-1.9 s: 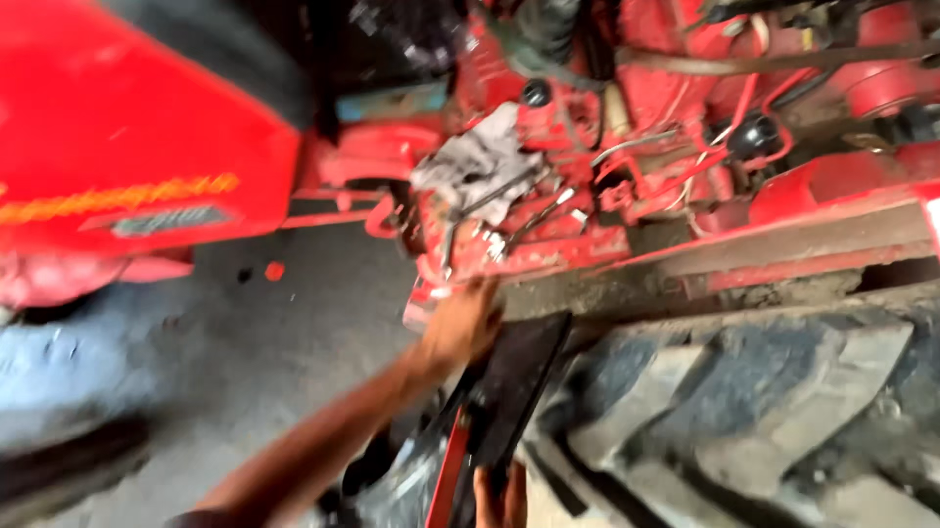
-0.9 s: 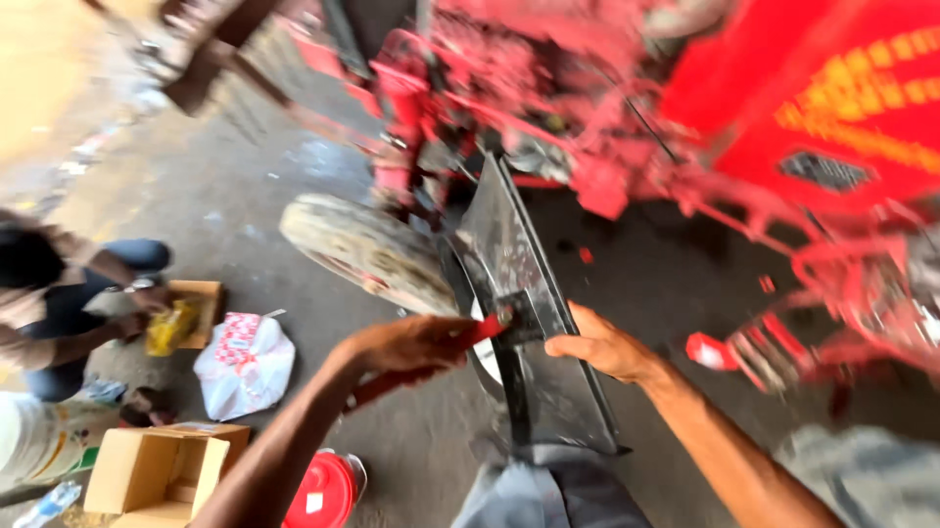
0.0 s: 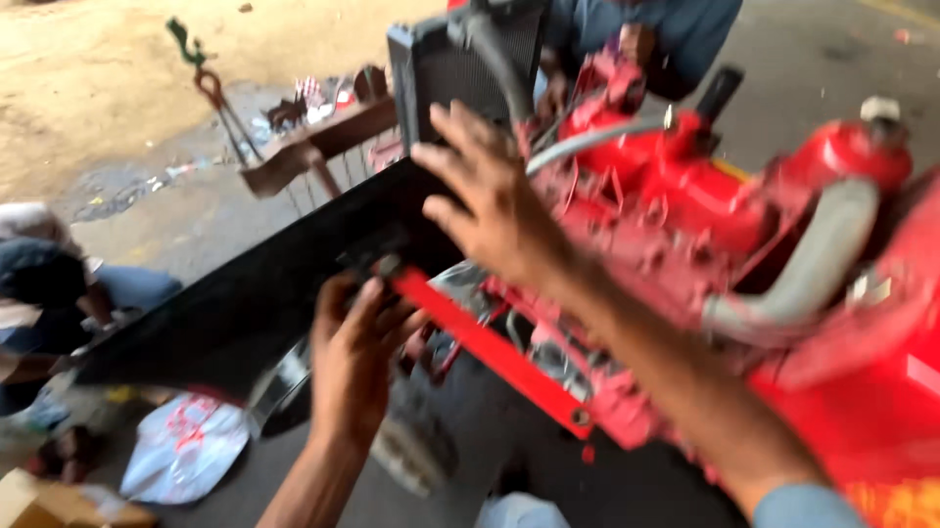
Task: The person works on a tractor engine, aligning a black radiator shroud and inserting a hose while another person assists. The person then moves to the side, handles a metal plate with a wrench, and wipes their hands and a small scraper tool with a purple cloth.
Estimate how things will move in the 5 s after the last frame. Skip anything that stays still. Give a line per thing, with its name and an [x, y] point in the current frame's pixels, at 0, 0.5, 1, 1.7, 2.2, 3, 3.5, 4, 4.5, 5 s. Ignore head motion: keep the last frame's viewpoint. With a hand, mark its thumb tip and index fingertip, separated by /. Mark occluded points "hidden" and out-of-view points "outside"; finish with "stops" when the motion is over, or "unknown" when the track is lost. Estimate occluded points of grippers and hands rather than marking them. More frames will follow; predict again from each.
black radiator fan shroud with red brace: [294, 301] [315, 154] [314, 104] [353, 82] [367, 87] [343, 56] [333, 48] [330, 29] [378, 11] [412, 45]
black rubber radiator hose: [499, 66] [499, 66] [503, 58] [488, 46] [491, 39] [490, 46] [487, 45] [486, 44] [488, 50] [494, 48]
left hand: [369, 284]/[368, 276] [363, 159]/[359, 143] [351, 116]/[349, 116] [370, 50]/[374, 54] [354, 63]/[355, 63] [308, 32]/[312, 32] [261, 41]/[276, 51] [263, 10]/[279, 13] outside [406, 3]/[412, 4]
right hand: [426, 208]/[416, 154] [444, 186]/[448, 186] [473, 37]/[495, 13] [474, 53]/[491, 26] [479, 48]/[493, 17] [481, 54]/[491, 20] [481, 55]/[490, 20] [482, 55]/[489, 18] [483, 59]/[490, 23] [480, 52]/[487, 19]

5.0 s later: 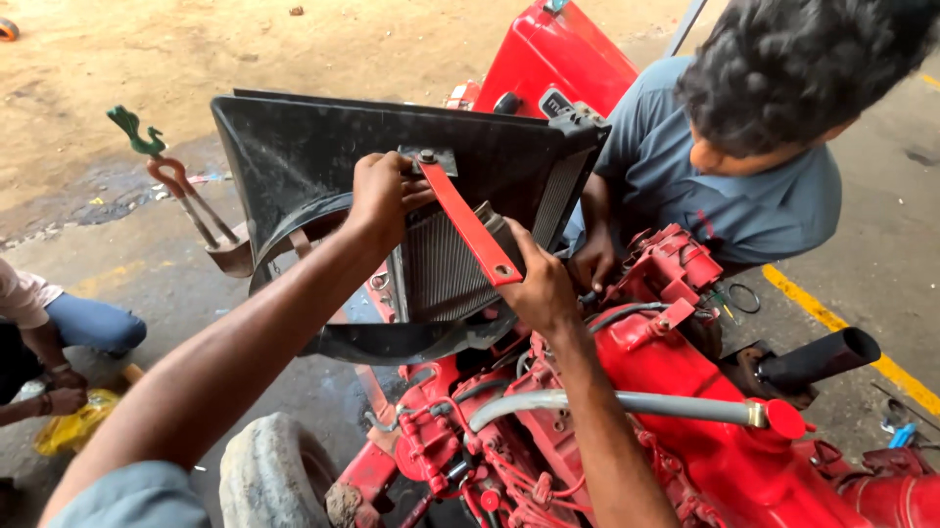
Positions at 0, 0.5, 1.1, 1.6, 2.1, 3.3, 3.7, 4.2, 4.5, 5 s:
black radiator fan shroud with red brace: [404, 213] [422, 208] [363, 231] [399, 226] [420, 234] [397, 210] [395, 212] [405, 209] [402, 216] [402, 208]
left hand: [404, 160]/[413, 161] [387, 149]/[394, 139] [385, 197]/[385, 184] [401, 200]/[403, 185] [429, 193]/[432, 181] [420, 163]/[433, 144] [416, 160]/[427, 141] [422, 171]/[434, 155] [432, 166]/[442, 152] [434, 179]/[431, 146]
right hand: [488, 263]/[508, 215] [485, 270]/[501, 216] [481, 269]/[503, 219] [485, 270]/[496, 220] [488, 271]/[504, 219] [494, 252]/[520, 219] [484, 260]/[506, 225] [494, 254]/[519, 216] [489, 261]/[507, 232] [537, 206]/[522, 206]

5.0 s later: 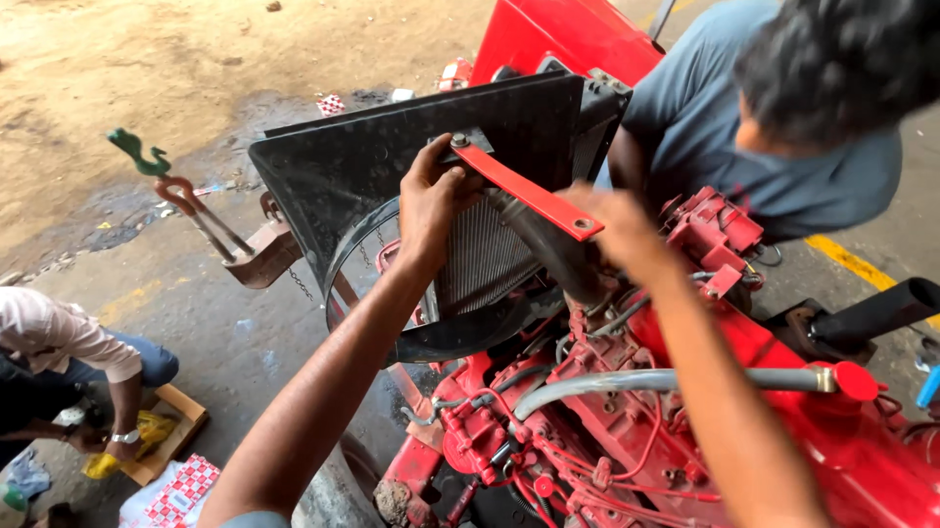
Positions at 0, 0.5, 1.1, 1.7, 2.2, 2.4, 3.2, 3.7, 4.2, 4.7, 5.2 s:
black radiator fan shroud with red brace: [426, 205] [426, 202] [410, 207] [398, 193] [394, 186] [395, 188] [434, 178] [446, 196] [458, 184] [462, 216] [464, 203]
left hand: [457, 171]/[449, 137] [382, 160]/[390, 136] [355, 230]/[359, 224] [404, 154]/[419, 140] [406, 161]/[425, 146] [401, 166]/[421, 150] [409, 184]/[431, 161] [404, 181]/[417, 168] [503, 265]/[507, 256] [556, 224]/[552, 227] [556, 221]/[555, 226]
right hand: [571, 188]/[552, 189] [471, 170]/[464, 139] [468, 175]/[461, 125] [476, 177]/[469, 130] [468, 173]/[464, 133] [472, 172]/[463, 129] [582, 152]/[557, 108] [578, 168]/[557, 131] [581, 152]/[563, 118] [581, 169]/[557, 130] [590, 187]/[576, 147]

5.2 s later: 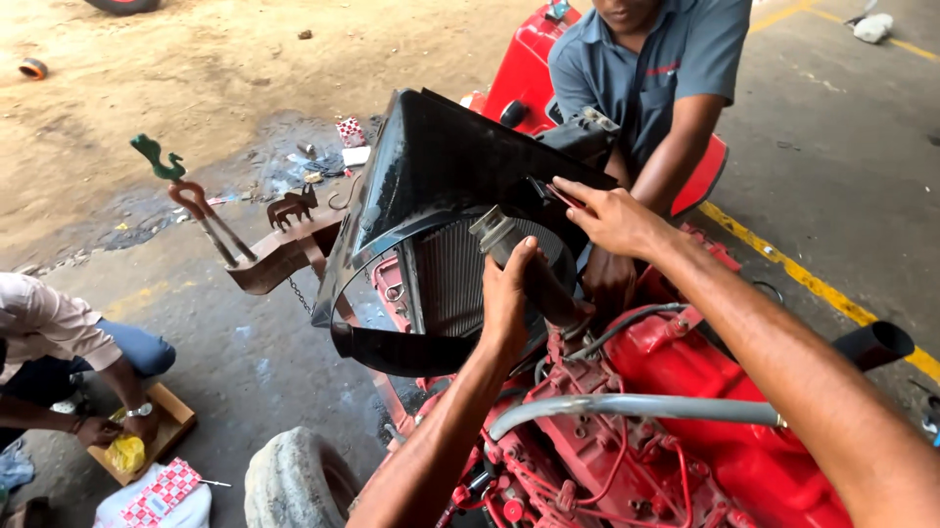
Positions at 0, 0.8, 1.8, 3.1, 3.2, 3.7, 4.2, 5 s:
black radiator fan shroud with red brace: [448, 220] [452, 247] [469, 299] [481, 292] [481, 290] [490, 269] [480, 260] [477, 264]
left hand: [528, 241]/[530, 247] [529, 249]/[522, 245] [528, 248]/[523, 246] [524, 243]/[522, 246] [524, 240]/[524, 245] [525, 236]/[527, 243] [523, 241]/[524, 243] [454, 318]/[409, 278]
right hand: [567, 213]/[556, 175] [563, 214]/[539, 177] [576, 267]/[553, 229] [581, 276]/[564, 241] [583, 271]/[566, 236] [595, 253]/[586, 220] [575, 252]/[568, 220] [578, 249]/[582, 222]

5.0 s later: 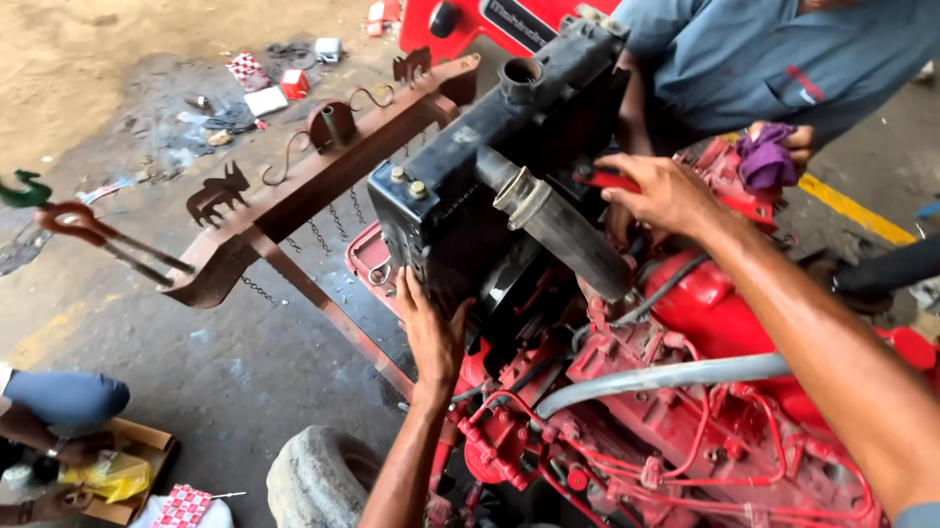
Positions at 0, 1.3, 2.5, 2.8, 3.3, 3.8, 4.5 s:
black radiator fan shroud with red brace: [507, 249] [508, 249] [502, 252] [495, 240] [496, 233] [474, 272] [474, 272]
left hand: [470, 301]/[408, 269] [492, 335]/[416, 300] [490, 326]/[415, 289] [491, 327]/[418, 297] [509, 414]/[462, 389] outside outside
right hand: [605, 196]/[603, 161] [598, 198]/[599, 179] [599, 194]/[599, 161] [607, 202]/[610, 159] [711, 262]/[701, 238] outside outside

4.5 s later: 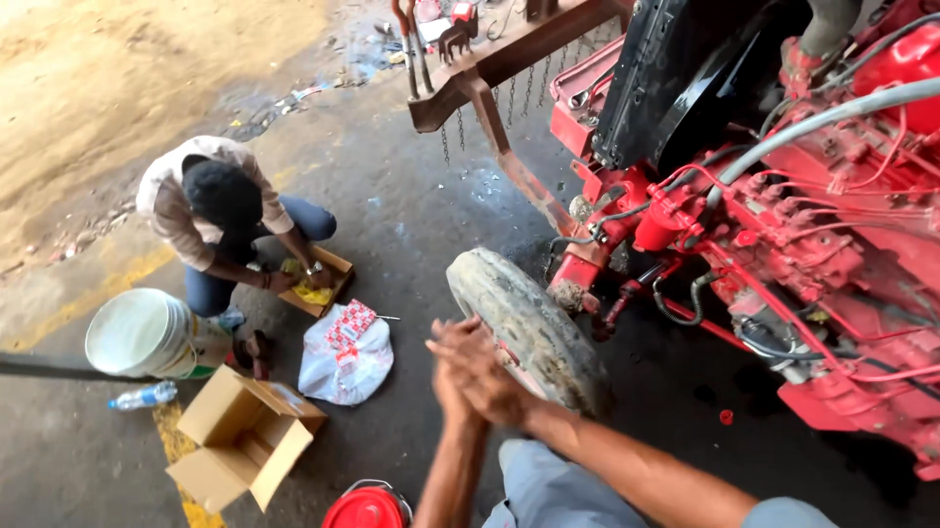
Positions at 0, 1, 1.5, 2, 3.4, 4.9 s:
black radiator fan shroud with red brace: [698, 81] [698, 81] [698, 81] [698, 81] [681, 137] [667, 146]
small metal bolt: hidden hidden [593, 131] [577, 122] [630, 164] [618, 162]
left hand: [446, 338]/[462, 323] [463, 196]/[471, 207] [456, 161]/[463, 172] [527, 125]/[533, 128] [617, 169]/[622, 175] [612, 163]/[617, 165]
right hand: [465, 354]/[452, 332] [594, 131]/[599, 134] [603, 131]/[607, 137] [582, 125]/[587, 130] [630, 163]/[643, 162] [615, 161]/[621, 158]

